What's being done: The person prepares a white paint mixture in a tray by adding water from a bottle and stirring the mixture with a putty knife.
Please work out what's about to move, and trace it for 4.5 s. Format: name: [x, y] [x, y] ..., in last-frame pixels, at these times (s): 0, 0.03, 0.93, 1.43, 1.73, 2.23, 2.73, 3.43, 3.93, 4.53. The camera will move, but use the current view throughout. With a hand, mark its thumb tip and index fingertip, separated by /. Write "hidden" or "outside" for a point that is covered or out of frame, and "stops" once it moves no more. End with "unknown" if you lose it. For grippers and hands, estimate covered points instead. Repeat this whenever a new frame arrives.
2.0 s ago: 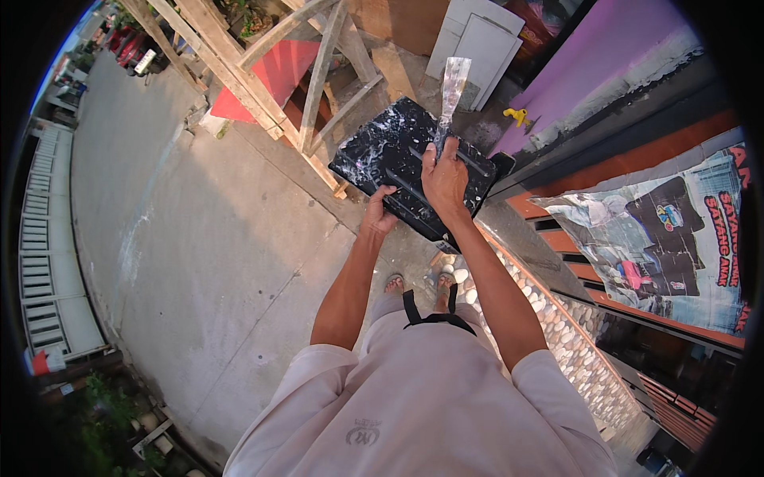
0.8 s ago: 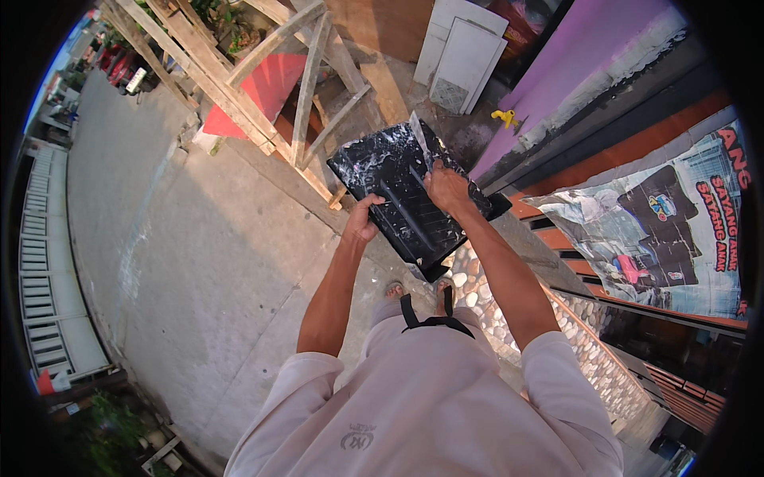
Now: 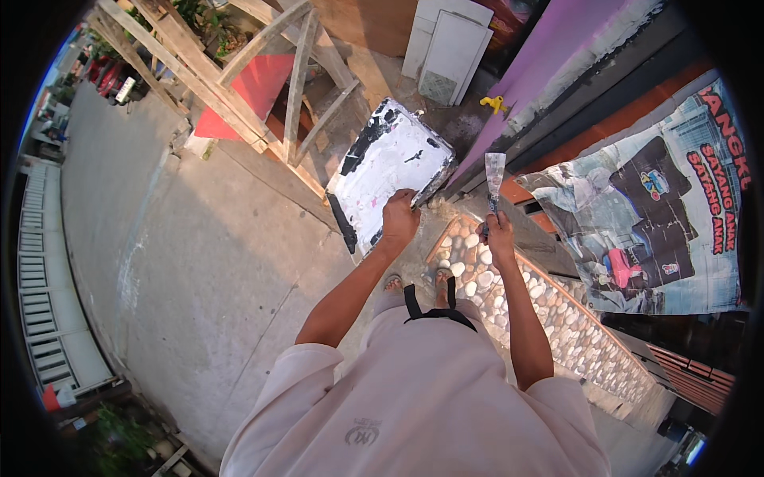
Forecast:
black paint tray with white-coated interior: [388, 173] [380, 181] [395, 238] [460, 305] [517, 310] [595, 290] [634, 237] [660, 187] [697, 181] [706, 194]
metal putty knife: [493, 191] [499, 202] [551, 349] [609, 339] [648, 302] [680, 274] [692, 270] [691, 282] [698, 279] [698, 279]
white stained rag: hidden hidden hidden [698, 256] [698, 256] [698, 256] [698, 256] [698, 256] [698, 256] [706, 239]
left hand: [408, 208]/[408, 195] [408, 215]/[410, 202] [391, 264]/[385, 254] [470, 309]/[460, 299] [537, 298]/[528, 289] [606, 267]/[598, 260] [627, 255]/[619, 250] [662, 190]/[658, 185] [697, 181]/[697, 178] [707, 192]/[706, 190]
right hand: [488, 214]/[485, 221] [494, 222]/[490, 228] [543, 354]/[536, 354] [603, 339]/[597, 339] [640, 307]/[636, 307] [673, 276]/[670, 276] [686, 266]/[684, 266] [688, 284]/[685, 287] [697, 254]/[697, 263] [704, 224]/[704, 224]

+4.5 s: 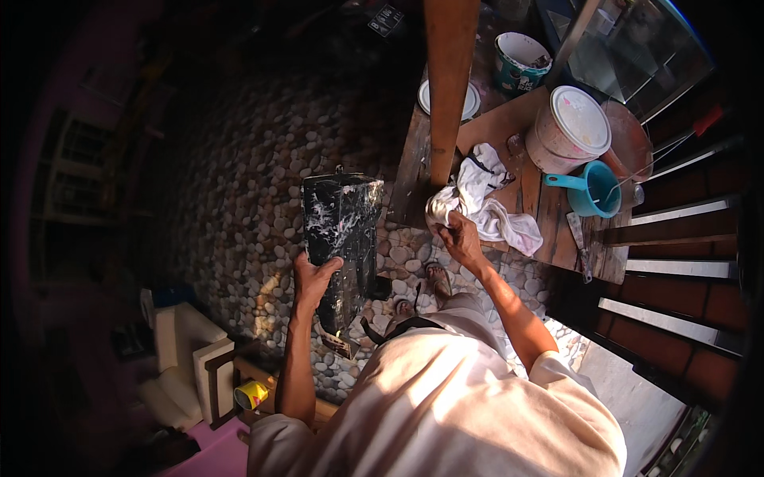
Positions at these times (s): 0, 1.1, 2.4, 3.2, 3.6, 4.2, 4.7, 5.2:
black paint tray with white-coated interior: [343, 250] [333, 244] [293, 143] [385, 33] [439, 28] [474, 45] [478, 42] [481, 43]
white stained rag: [481, 203] [456, 197] [531, 210] stops
left hand: [338, 259]/[329, 253] [329, 265]/[316, 269] [296, 181]/[289, 173] [389, 58]/[391, 51] [446, 49]/[450, 47] [486, 71]/[493, 68] [485, 71]/[497, 63] [423, 49]/[435, 48]
right hand: [442, 229]/[440, 221] [437, 212]/[437, 202] [422, 217]/[425, 220] [448, 137]/[440, 136] [440, 148]/[440, 143] [432, 137]/[420, 138] [422, 129]/[414, 130] [363, 136]/[360, 136]

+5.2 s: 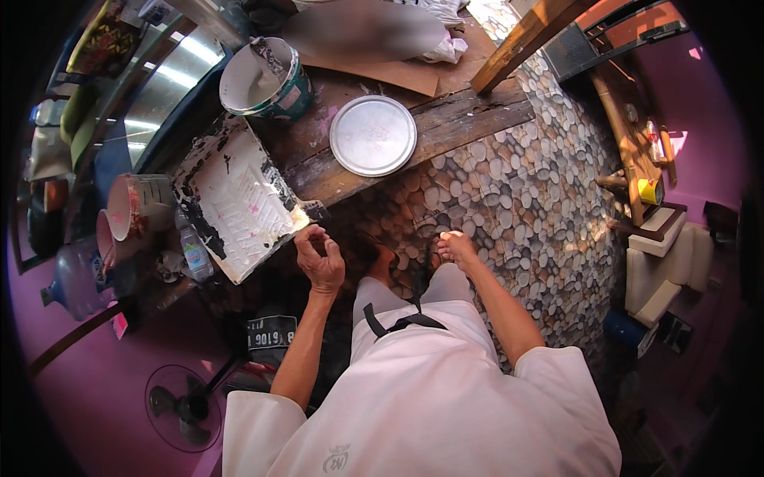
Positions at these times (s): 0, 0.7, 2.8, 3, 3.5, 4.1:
black plastic bag: hidden [422, 146] [423, 165] [413, 165] [415, 172] [416, 181]
left hand: [328, 239]/[318, 225] [416, 173]/[399, 154] [429, 196]/[426, 194] [427, 183]/[423, 177] [417, 144]/[405, 136] [415, 147]/[408, 142]
right hand: [442, 233]/[440, 237] [481, 295]/[471, 292] [422, 181]/[408, 181] [414, 192]/[411, 192] [426, 203]/[425, 202] [444, 210]/[444, 211]

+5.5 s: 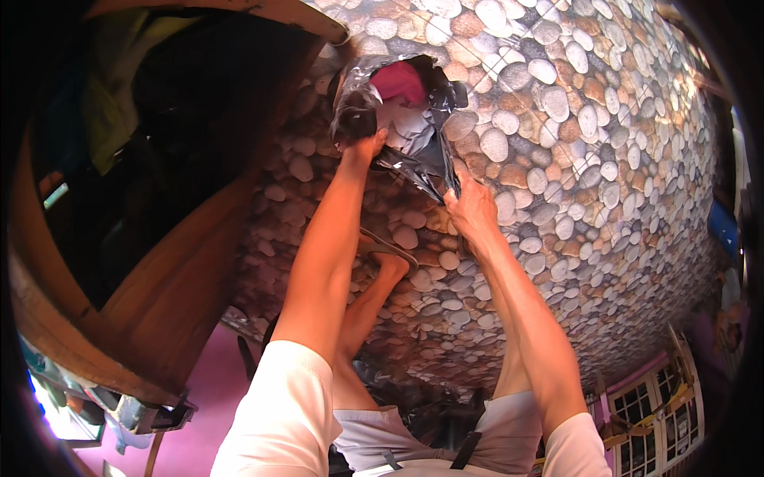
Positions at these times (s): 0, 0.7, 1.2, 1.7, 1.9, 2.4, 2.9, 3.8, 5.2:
black plastic bag: [400, 125] [398, 120] [390, 129] [387, 125] [395, 124] [396, 129] [381, 135] [381, 135] [441, 144]
knotted bag of pink paint: [398, 83] [369, 78] [358, 87] [348, 88] [351, 87] [349, 94] [336, 92] [377, 119] [360, 109]
knotted bag of white paint: [406, 124] [406, 124] [406, 124] [406, 124] [406, 124] [406, 109] [379, 119] [429, 168] [399, 213]
left hand: [375, 133]/[367, 124] [343, 101]/[341, 116] [323, 94]/[327, 105] [316, 106]/[315, 123] [325, 109]/[323, 126] [322, 120]/[324, 136] [308, 94]/[311, 107] [421, 169]/[411, 175] [432, 230]/[419, 228]
right hand: [448, 192]/[457, 184] [421, 182]/[420, 172] [411, 143]/[412, 137] [435, 118]/[440, 112] [447, 119]/[448, 119] [438, 116]/[440, 114] [418, 136]/[414, 132] [462, 190]/[466, 186] [441, 216]/[438, 219]

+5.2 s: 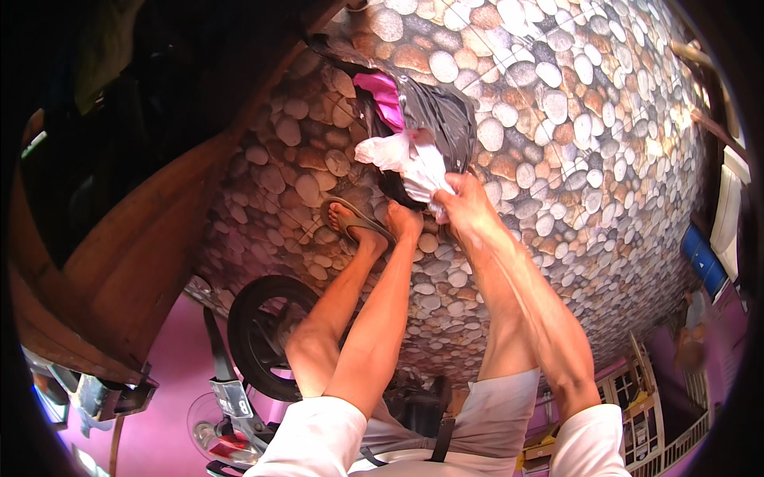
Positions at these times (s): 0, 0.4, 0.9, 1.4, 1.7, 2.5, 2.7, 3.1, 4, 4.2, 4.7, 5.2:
black plastic bag: [432, 125] [440, 143] [447, 149] [443, 152] [432, 130] [341, 89] [331, 122] stops
knotted bag of white paint: [423, 169] [433, 191] [435, 187] [440, 199] [410, 211] [500, 449] outside hidden hidden hidden hidden hidden
left hand: [414, 207]/[401, 205] [408, 212]/[391, 208] [394, 198]/[398, 194] [405, 180]/[399, 174] [370, 142]/[365, 131] [287, 139]/[267, 108] [405, 368]/[393, 275] outside unknown
right hand: [435, 191]/[430, 193] [452, 218]/[443, 215] [453, 226]/[446, 222] [463, 261]/[455, 250] [450, 287]/[438, 274] [512, 398]/[500, 387] [496, 469]/[480, 458] unknown

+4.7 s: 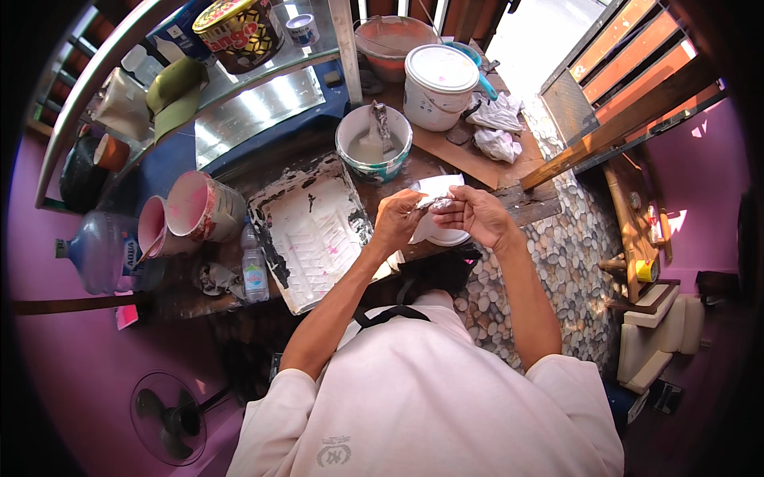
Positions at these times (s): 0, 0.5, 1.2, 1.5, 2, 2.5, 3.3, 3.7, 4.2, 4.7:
left hand: [425, 208]/[432, 196] [420, 209]/[420, 199] [407, 218]/[409, 205] [406, 222]/[408, 209] [402, 225]/[408, 213] [404, 225]/[408, 212] [405, 226]/[407, 216] [408, 224]/[406, 219] [410, 218]/[404, 226] [354, 279]/[354, 293]
right hand: [456, 187]/[442, 195] [520, 164]/[503, 155] [506, 153]/[515, 145] [500, 156]/[508, 141] [503, 131]/[507, 117] [494, 128]/[497, 129] [497, 139]/[495, 128] [432, 220]/[429, 208] [429, 199]/[428, 208] [432, 218]/[433, 211]

